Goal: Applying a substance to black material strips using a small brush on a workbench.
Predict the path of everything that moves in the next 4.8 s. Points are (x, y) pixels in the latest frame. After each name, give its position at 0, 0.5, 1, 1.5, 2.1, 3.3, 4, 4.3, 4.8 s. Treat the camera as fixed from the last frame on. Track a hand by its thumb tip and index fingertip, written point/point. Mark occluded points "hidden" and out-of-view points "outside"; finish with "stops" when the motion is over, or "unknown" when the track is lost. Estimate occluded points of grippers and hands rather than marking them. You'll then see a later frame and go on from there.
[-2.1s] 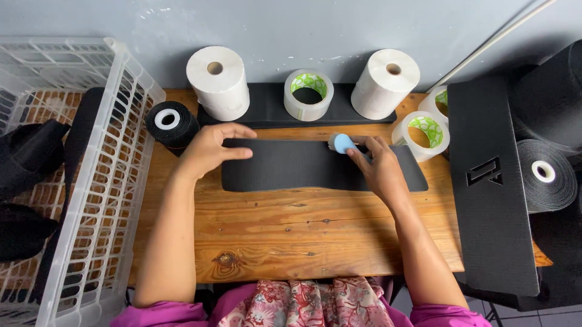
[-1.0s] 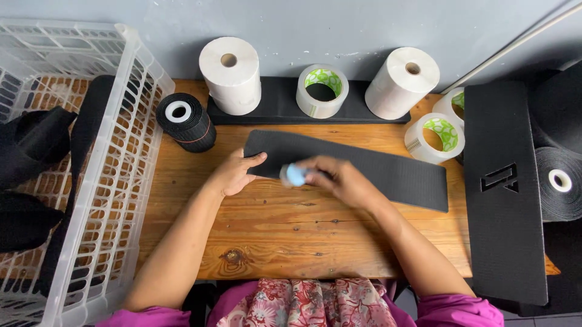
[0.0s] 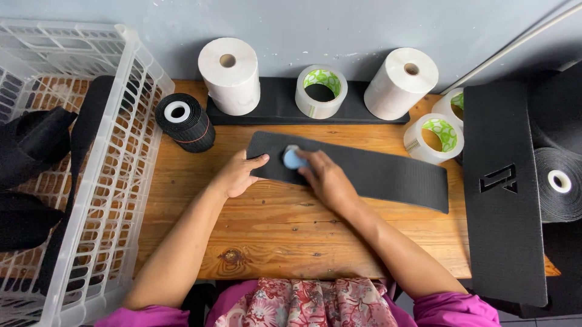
long black material strip: (347, 170) (347, 170) (346, 167) (348, 170) (348, 181) (341, 170) (277, 148) (257, 136) (242, 119)
small light blue brush: (303, 162) (288, 233) (306, 198) (319, 166) (344, 140) (311, 147) (390, 160) (388, 142) (383, 154)
left hand: (274, 155)/(271, 149) (271, 157)/(269, 151) (268, 156)/(267, 151) (273, 156)/(271, 150) (275, 164)/(275, 153) (262, 160)/(261, 140) (199, 135)/(188, 127) (166, 138)/(165, 128) (153, 136)/(137, 124)
right hand: (296, 172)/(296, 162) (290, 219)/(278, 215) (310, 199)/(297, 191) (322, 170)/(316, 155) (343, 151)/(339, 131) (318, 156)/(311, 144) (395, 161)/(386, 152) (392, 151)/(384, 131) (388, 159)/(383, 141)

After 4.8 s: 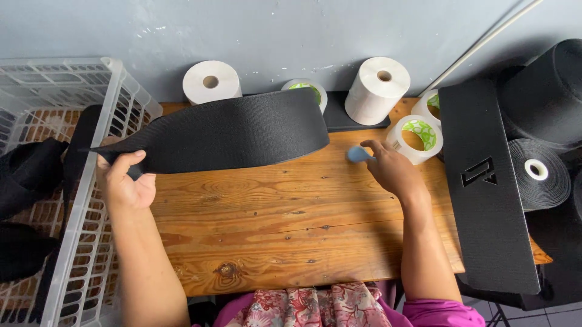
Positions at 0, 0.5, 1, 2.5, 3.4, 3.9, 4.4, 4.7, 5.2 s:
long black material strip: (227, 133) (212, 114) (216, 113) (307, 149) (284, 169) (277, 187) (272, 155) (261, 150) (282, 148)
small light blue brush: (366, 156) (272, 289) (247, 274) (405, 183) (423, 130) (385, 165) (401, 184) (389, 192) (399, 182)
left hand: (141, 155)/(125, 145) (142, 150)/(124, 135) (173, 144)/(156, 130) (202, 156)/(191, 138) (152, 163)/(161, 182) (154, 166)/(153, 162) (164, 158)/(155, 146) (142, 148)/(132, 128) (162, 148)/(151, 142)
right hand: (371, 160)/(365, 144) (276, 269)/(263, 268) (268, 246)/(260, 237) (459, 136)/(404, 119) (415, 167)/(413, 177) (396, 171)/(389, 170) (387, 164)/(382, 150) (377, 164)/(373, 149) (390, 156)/(390, 147)

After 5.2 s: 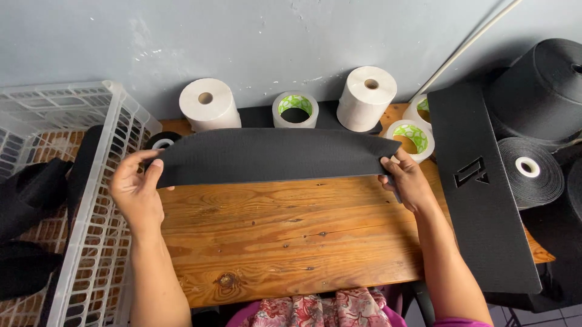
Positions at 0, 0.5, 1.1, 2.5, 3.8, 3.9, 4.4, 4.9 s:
long black material strip: (275, 155) (240, 159) (244, 171) (184, 164) (180, 163) (188, 162) (174, 157) (173, 159)
small light blue brush: (393, 184) (375, 193) (364, 197) (340, 142) (316, 182) (319, 181) (324, 168) (324, 168)
left hand: (159, 160)/(149, 155) (165, 170)/(152, 151) (242, 179)/(246, 165) (196, 163)/(190, 152) (189, 167)/(178, 156) (200, 171)/(194, 159) (178, 165)/(167, 157) (182, 163)/(166, 154)
right hand: (383, 159)/(382, 150) (365, 166)/(366, 159) (347, 179)/(342, 168) (349, 154)/(342, 146) (322, 183)/(320, 179) (326, 181)/(322, 176) (315, 136)/(317, 109) (301, 135)/(303, 118)

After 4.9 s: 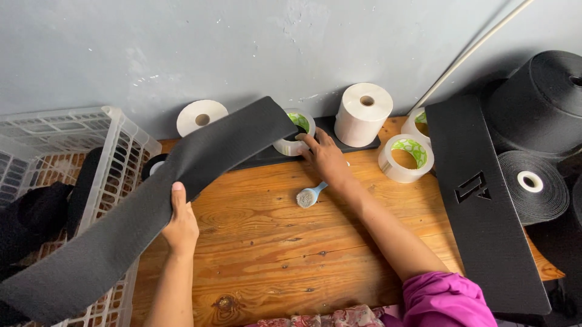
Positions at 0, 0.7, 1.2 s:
long black material strip: (170, 182) (154, 183) (179, 179)
left hand: (179, 185)/(164, 177) (162, 182)/(146, 176) (192, 189)/(182, 181)
right hand: (299, 152)/(300, 135) (315, 158)/(316, 133) (375, 136)/(382, 117)

